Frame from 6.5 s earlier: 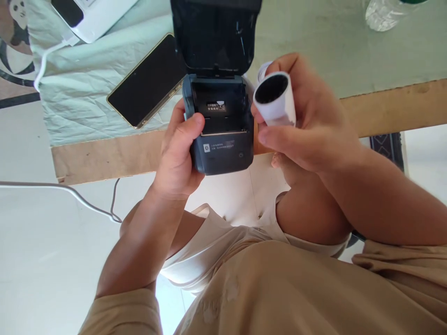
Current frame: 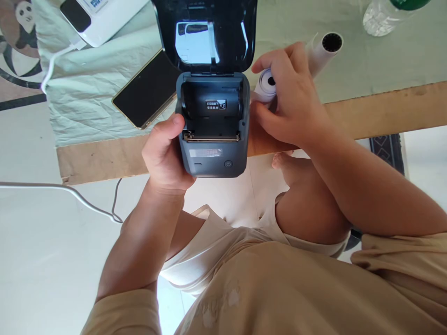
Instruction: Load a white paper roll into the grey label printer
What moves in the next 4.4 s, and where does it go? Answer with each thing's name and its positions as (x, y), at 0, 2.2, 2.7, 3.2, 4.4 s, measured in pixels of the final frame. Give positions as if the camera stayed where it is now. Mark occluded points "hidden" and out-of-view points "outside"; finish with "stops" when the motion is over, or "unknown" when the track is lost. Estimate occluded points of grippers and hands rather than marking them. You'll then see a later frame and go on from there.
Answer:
white paper roll with small core: (265, 87) hidden (237, 98) (229, 121) hidden

